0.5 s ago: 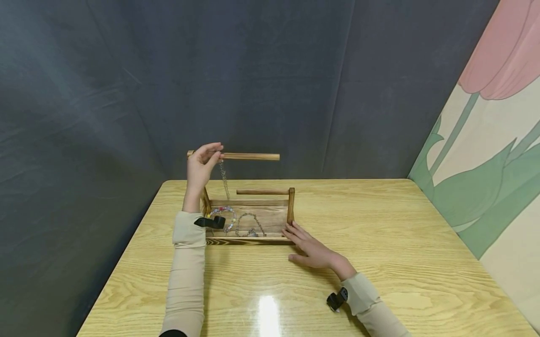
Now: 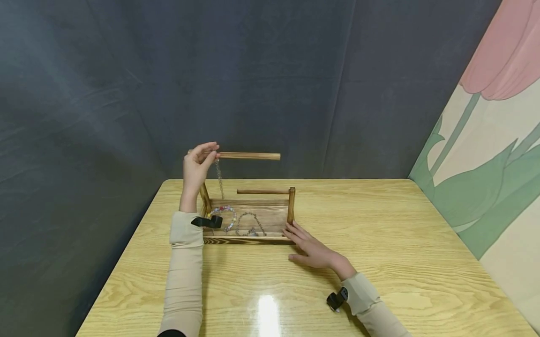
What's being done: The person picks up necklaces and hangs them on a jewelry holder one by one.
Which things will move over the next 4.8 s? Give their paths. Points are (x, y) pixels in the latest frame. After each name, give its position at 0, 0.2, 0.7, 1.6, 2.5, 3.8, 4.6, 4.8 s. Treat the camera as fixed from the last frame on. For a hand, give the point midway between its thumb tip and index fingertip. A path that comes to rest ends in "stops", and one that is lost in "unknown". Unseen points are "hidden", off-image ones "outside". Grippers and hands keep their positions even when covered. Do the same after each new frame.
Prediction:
left hand: (222, 148) (220, 149) (216, 151) (210, 156) (211, 163) (215, 180) (223, 189) (225, 190)

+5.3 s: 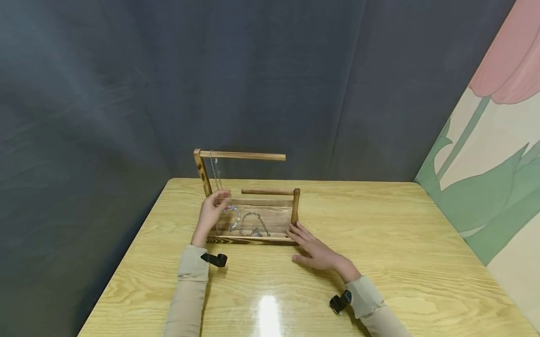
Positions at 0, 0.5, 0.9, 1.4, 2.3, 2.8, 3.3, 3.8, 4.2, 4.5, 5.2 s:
left hand: (236, 195) (241, 200) (244, 205) (248, 208) (252, 213) (255, 215) (257, 218) (255, 222) stops

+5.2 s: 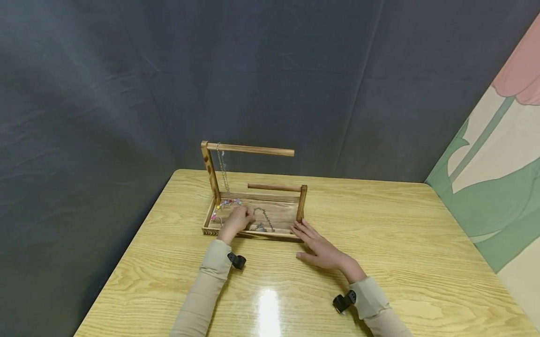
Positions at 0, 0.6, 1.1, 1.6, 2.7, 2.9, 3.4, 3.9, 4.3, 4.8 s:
left hand: (257, 217) (265, 213) (266, 211) (266, 206) (265, 200) (265, 199) (265, 197) (263, 193) (263, 189) (261, 185)

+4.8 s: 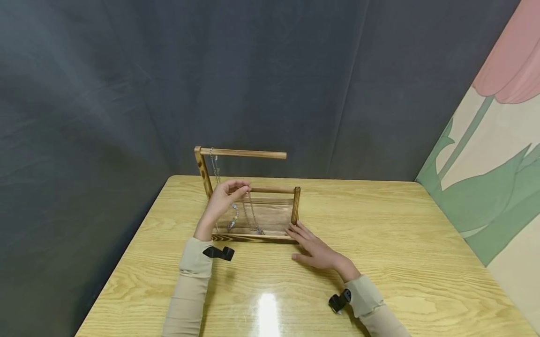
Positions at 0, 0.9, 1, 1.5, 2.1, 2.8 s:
chain necklace with round pendant: (250, 213) (247, 207) (246, 206) (243, 204) (239, 199) (236, 196)
left hand: (255, 187) (251, 175) (251, 175) (248, 169) (244, 164) (240, 158)

